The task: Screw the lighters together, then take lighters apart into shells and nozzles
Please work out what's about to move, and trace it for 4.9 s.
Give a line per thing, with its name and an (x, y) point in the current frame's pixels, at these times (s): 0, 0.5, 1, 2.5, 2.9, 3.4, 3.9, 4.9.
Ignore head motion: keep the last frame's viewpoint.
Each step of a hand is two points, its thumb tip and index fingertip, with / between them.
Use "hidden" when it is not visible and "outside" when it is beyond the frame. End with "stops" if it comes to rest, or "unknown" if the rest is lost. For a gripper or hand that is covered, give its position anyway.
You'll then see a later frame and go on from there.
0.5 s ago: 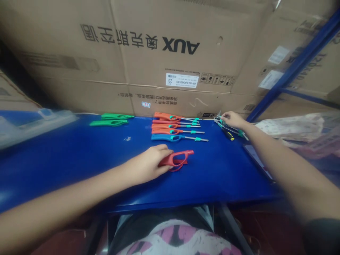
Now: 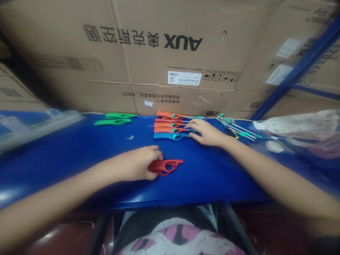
red lighter shell: (164, 166) (102, 134) hidden (109, 127) stops
blue lighter shell: (168, 137) (169, 148) (172, 154) (171, 139) (173, 155) (166, 143) (167, 130) (181, 161)
metal lighter nozzle with wires: hidden hidden hidden (181, 156) (189, 153) (190, 147) (183, 147) (227, 123)
left hand: (155, 174)/(160, 168) (91, 139)/(100, 137) (139, 137)/(140, 130) (170, 146)/(171, 140) (176, 163)/(172, 159) (168, 150)/(163, 149) (178, 139)/(179, 139) (175, 168)/(181, 158)
right hand: (192, 134)/(187, 128) (182, 156)/(181, 151) (184, 162)/(182, 152) (182, 155)/(187, 159) (185, 154)/(189, 160) (190, 146)/(195, 153) (177, 146)/(177, 152) (205, 125)/(204, 116)

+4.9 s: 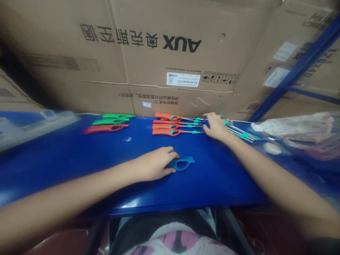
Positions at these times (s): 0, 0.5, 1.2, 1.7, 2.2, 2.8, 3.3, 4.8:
blue lighter shell: (180, 164) (102, 151) (105, 134) stops
orange lighter shell: (166, 132) (166, 144) (171, 161) (177, 159) (176, 164) (175, 148) (170, 155) (168, 148)
metal lighter nozzle with wires: hidden hidden hidden hidden hidden (186, 156) (188, 154) (209, 128)
left hand: (173, 171)/(179, 161) (102, 153)/(102, 151) (163, 161)/(163, 154) (171, 163)/(172, 160) (174, 168)/(174, 162) (173, 153)/(175, 149) (173, 164)/(166, 161) (170, 159)/(169, 154)
right hand: (204, 127)/(203, 117) (185, 146)/(180, 146) (181, 167)/(180, 160) (181, 170)/(182, 158) (183, 172)/(183, 161) (184, 155)/(183, 158) (187, 152)/(188, 157) (208, 132)/(206, 133)

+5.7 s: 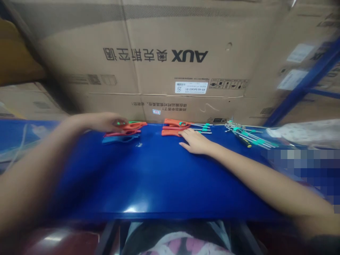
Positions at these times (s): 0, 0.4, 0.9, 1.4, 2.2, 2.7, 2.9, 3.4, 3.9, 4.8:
orange lighter shell: (173, 132) (175, 153) (183, 168) (182, 163) (184, 163) (183, 154) (183, 151) (178, 143) (171, 138) (174, 145)
metal lighter nozzle with wires: hidden hidden hidden hidden hidden hidden hidden (186, 151) (196, 136) (184, 154)
left hand: (125, 132)/(126, 125) (140, 122)/(139, 116) (178, 172)/(179, 168) (179, 166)/(180, 162) (182, 167)/(187, 162) (180, 158)/(183, 153) (179, 153)/(182, 152) (181, 158)/(175, 150) (172, 147)/(167, 145) (175, 160)/(171, 152)
right hand: (180, 142)/(179, 136) (185, 161)/(185, 162) (191, 174)/(191, 169) (186, 171)/(188, 162) (186, 169)/(190, 162) (182, 159)/(192, 154) (183, 148)/(191, 146) (186, 151)/(187, 156) (196, 136)/(199, 144) (185, 159)/(186, 161)

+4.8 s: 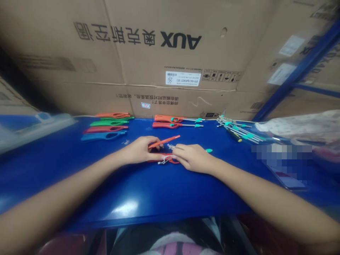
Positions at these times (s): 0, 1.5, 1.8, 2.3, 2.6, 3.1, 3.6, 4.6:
orange lighter shell: (164, 142) (110, 118) (109, 120) (108, 124) stops
red lighter shell: (165, 125) (163, 133) (167, 151) (173, 160) (172, 167) (179, 154) (179, 155) (171, 152)
left hand: (166, 158)/(161, 150) (109, 123)/(107, 124) (135, 130)/(137, 119) (167, 163)/(167, 160) (169, 169)/(169, 166) (173, 159)/(176, 155) (176, 161)/(175, 154) (171, 157)/(167, 156)
right hand: (176, 156)/(177, 158) (175, 140)/(174, 140) (176, 158)/(180, 146) (177, 167)/(183, 160) (180, 170)/(182, 164) (177, 164)/(182, 149) (176, 153)/(188, 159) (189, 151)/(193, 157)

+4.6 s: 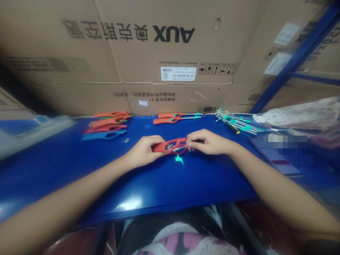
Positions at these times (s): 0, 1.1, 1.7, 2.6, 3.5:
red lighter shell: (169, 146) (165, 132) (166, 137) hidden (103, 123)
orange lighter shell: (165, 121) (165, 121) (165, 121) (165, 121) (174, 156)
metal lighter nozzle with wires: (185, 147) (172, 160) (180, 154) hidden hidden
left hand: (170, 151)/(166, 151) (174, 142)/(175, 141) (170, 145)/(170, 132) unknown
right hand: (187, 144)/(191, 151) (175, 161)/(176, 163) (182, 156)/(185, 155) (183, 125)/(182, 116) (175, 164)/(180, 155)

